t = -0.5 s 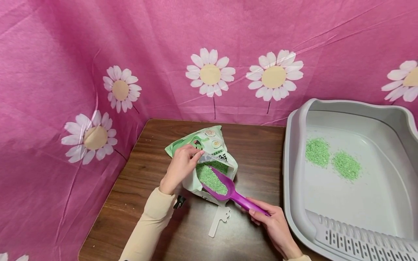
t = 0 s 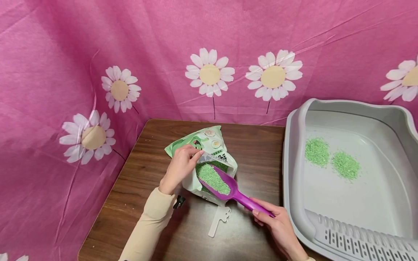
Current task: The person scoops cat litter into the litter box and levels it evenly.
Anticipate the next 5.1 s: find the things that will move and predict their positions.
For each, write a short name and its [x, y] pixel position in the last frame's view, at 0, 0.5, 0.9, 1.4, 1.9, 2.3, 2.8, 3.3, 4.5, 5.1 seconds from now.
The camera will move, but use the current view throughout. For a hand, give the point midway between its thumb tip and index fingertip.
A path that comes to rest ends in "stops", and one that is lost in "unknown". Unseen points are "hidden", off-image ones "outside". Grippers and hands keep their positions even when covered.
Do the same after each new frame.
purple plastic scoop: [231, 191] [233, 191] [236, 190] [242, 189] [249, 187] [258, 182] [272, 177] [288, 173] [334, 166] [359, 170]
right hand: [257, 208] [261, 208] [265, 209] [273, 209] [283, 207] [293, 204] [308, 202] [325, 200] [373, 197] [396, 204]

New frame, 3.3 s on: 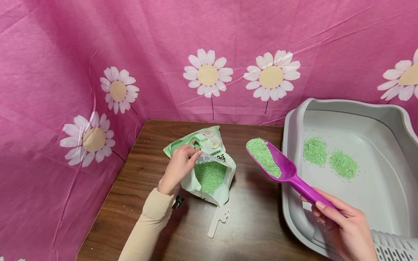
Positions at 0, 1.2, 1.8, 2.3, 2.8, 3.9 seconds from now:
purple plastic scoop: [287, 173] [332, 166] [357, 169] [359, 180] [354, 187] [350, 193]
right hand: [323, 200] [371, 196] [393, 203] [393, 212] [387, 213] [386, 215]

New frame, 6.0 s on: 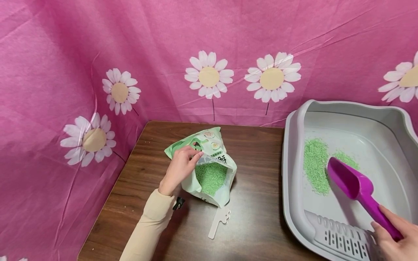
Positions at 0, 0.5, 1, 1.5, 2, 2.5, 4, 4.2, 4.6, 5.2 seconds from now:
purple plastic scoop: [361, 191] [361, 178] [362, 166] [332, 169] [298, 180] [265, 195] [231, 203] [229, 203] [225, 202] [221, 198]

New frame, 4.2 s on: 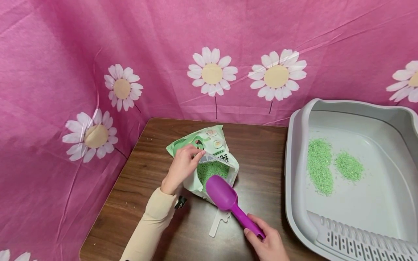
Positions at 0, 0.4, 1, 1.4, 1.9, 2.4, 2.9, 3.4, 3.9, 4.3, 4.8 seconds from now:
purple plastic scoop: [231, 202] [227, 201] [223, 197] [221, 193] [220, 191] [216, 186] [215, 185] [216, 186] [219, 188] stops
right hand: [251, 225] [246, 224] [241, 217] [238, 211] [236, 207] [231, 199] [230, 197] [231, 199] [235, 204] stops

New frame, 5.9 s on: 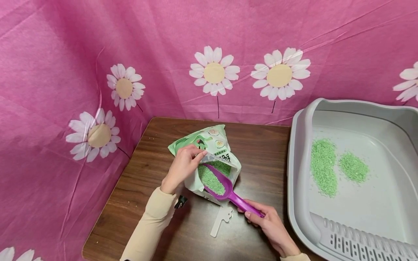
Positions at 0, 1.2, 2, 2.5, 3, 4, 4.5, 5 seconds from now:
purple plastic scoop: [228, 192] [230, 192] [233, 194] [237, 195] [242, 196] [249, 192] [258, 187] [271, 180]
right hand: [248, 210] [250, 212] [255, 215] [261, 217] [268, 218] [280, 216] [290, 212] [306, 210]

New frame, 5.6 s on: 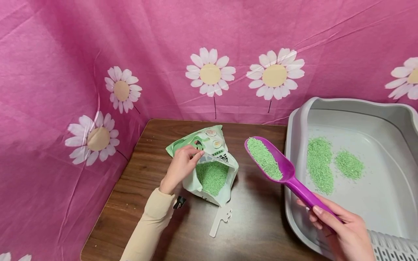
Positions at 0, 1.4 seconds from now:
purple plastic scoop: [285, 174] [332, 166]
right hand: [319, 205] [366, 202]

